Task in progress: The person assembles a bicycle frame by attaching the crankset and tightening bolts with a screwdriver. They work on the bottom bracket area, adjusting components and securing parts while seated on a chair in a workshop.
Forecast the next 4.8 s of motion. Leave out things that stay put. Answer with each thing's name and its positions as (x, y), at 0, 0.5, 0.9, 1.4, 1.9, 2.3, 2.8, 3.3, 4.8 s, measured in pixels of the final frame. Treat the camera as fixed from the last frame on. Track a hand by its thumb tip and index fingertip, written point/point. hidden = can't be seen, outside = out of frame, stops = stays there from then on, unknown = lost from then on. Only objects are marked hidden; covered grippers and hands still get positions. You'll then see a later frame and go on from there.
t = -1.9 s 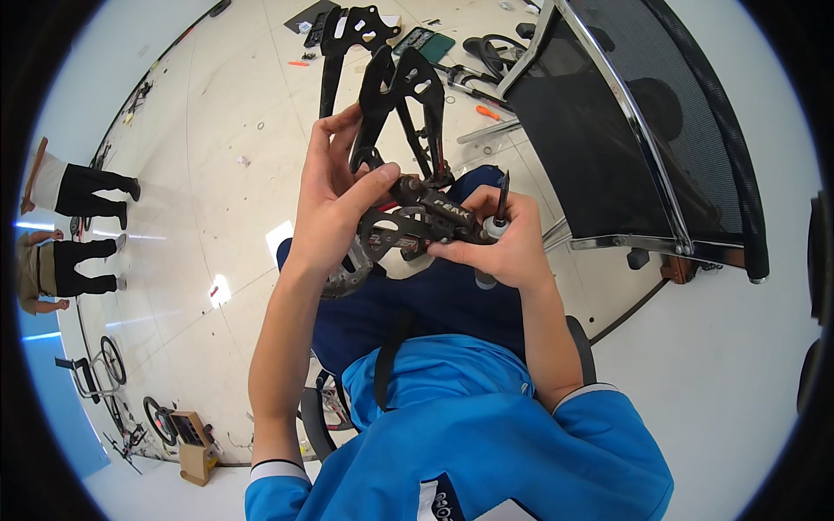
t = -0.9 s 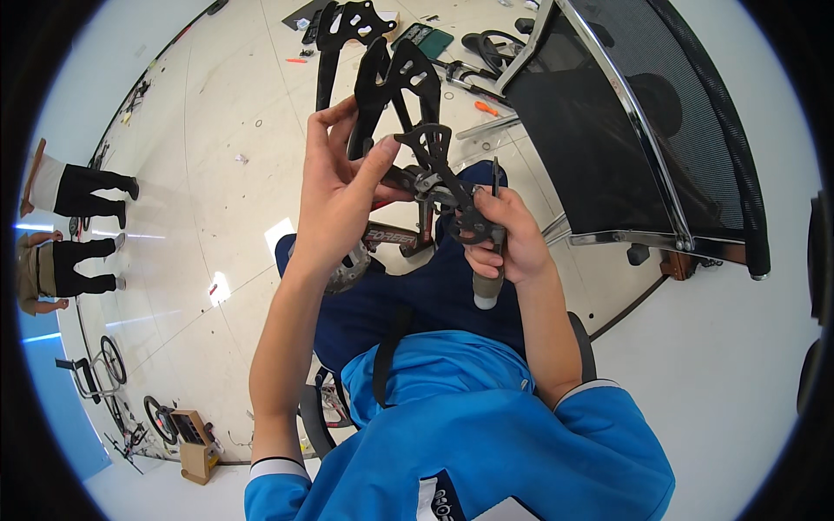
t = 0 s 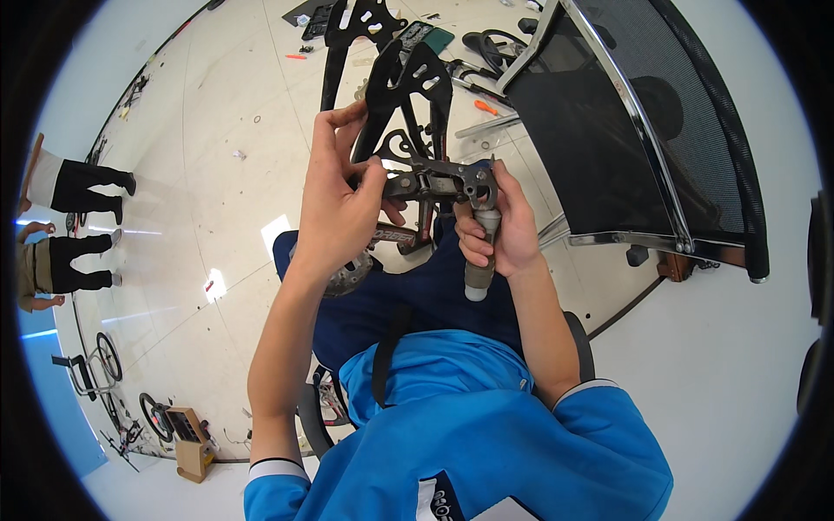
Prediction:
black and red bicycle frame with crankset: (391, 141) (396, 140) (399, 143) (395, 142) (394, 139) (386, 136) (386, 137) (391, 130) (370, 154)
black rear derailleur: (437, 180) (448, 178) (446, 189) (434, 186) (429, 172) (417, 157) (415, 157) (424, 164) (511, 171)
grey-handled screwdriver: (483, 237) (490, 232) (486, 238) (487, 241) (516, 220) (455, 197) (458, 198) (485, 193) (512, 230)
left hand: (377, 160)/(364, 116) (398, 150)/(369, 110) (399, 149)/(371, 119) (384, 140)/(370, 120) (374, 138)/(370, 122) (369, 138)/(369, 120) (369, 136)/(372, 121) (373, 139)/(375, 121) (381, 89)/(360, 128)
right hand: (504, 163)/(451, 200) (502, 168)/(468, 205) (498, 161)/(453, 218) (480, 175)/(459, 225) (474, 188)/(485, 187) (406, 176)/(413, 161) (412, 180)/(421, 160) (437, 187)/(457, 142) (519, 186)/(521, 202)

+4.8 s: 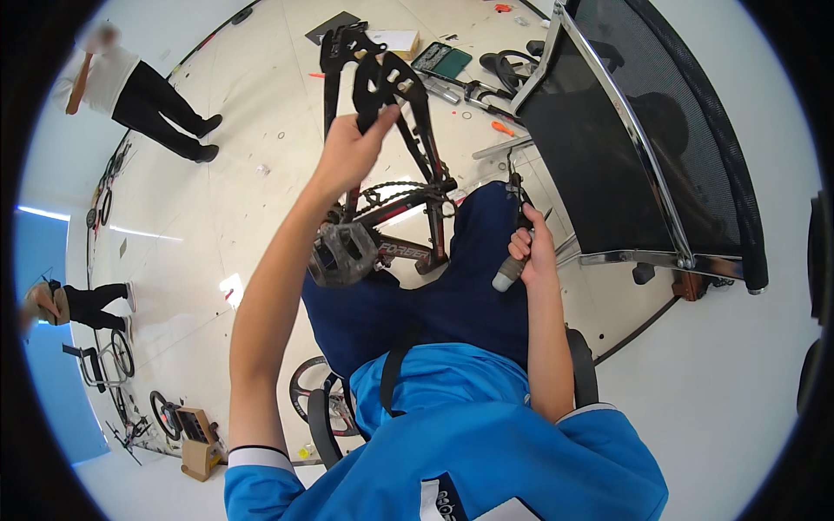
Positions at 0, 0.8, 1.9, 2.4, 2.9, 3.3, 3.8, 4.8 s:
black and red bicycle frame with crankset: (384, 176) (351, 134) (331, 176) (337, 169) (369, 111) (366, 142) (347, 161) (368, 150)
black rear derailleur: (517, 193) (511, 173) (467, 202) stops
grey-handled screwdriver: (521, 250) (539, 221) (496, 203) (483, 198) (479, 157) (468, 186) (449, 231) (476, 185)
left hand: (395, 115)/(376, 151) (317, 88)/(311, 127) (224, 126)/(216, 150) (222, 129)/(224, 145) (336, 83)/(334, 104) (361, 95)/(350, 123) (349, 80)/(344, 110) (395, 45)/(390, 63)
right hand: (529, 208)/(530, 223) (524, 190)/(535, 200) (474, 214)/(484, 212) (483, 201)/(483, 202) (456, 145)/(457, 148) (433, 169)/(439, 172) (445, 217)/(439, 209) (444, 160)/(453, 141)

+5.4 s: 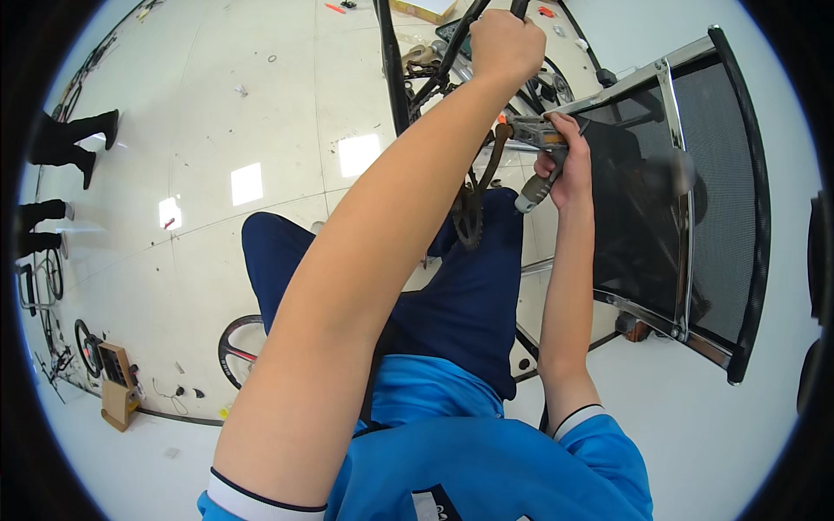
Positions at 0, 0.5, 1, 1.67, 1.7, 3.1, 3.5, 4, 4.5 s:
black and red bicycle frame with crankset: (437, 104) (445, 102) (440, 90) (404, 126) (405, 124) (384, 116) (388, 124) (364, 125) (395, 105)
grey-handled screwdriver: (547, 173) (558, 170) (546, 157) (528, 220) (523, 225) hidden hidden hidden hidden
left hand: (526, 22)/(518, 37) (542, 32)/(530, 40) (525, 12)/(517, 25) outside outside (369, 5)/(358, 31) (355, 31)/(333, 70) (350, 28)/(326, 69) (424, 20)/(397, 52)
right hand: (558, 116)/(549, 117) (566, 113)/(557, 120) (557, 106)/(552, 104) (539, 187)/(543, 163) (529, 197)/(538, 171) (344, 307)/(336, 278) (330, 287)/(340, 268) (359, 321)/(361, 302) (342, 306)/(352, 281)

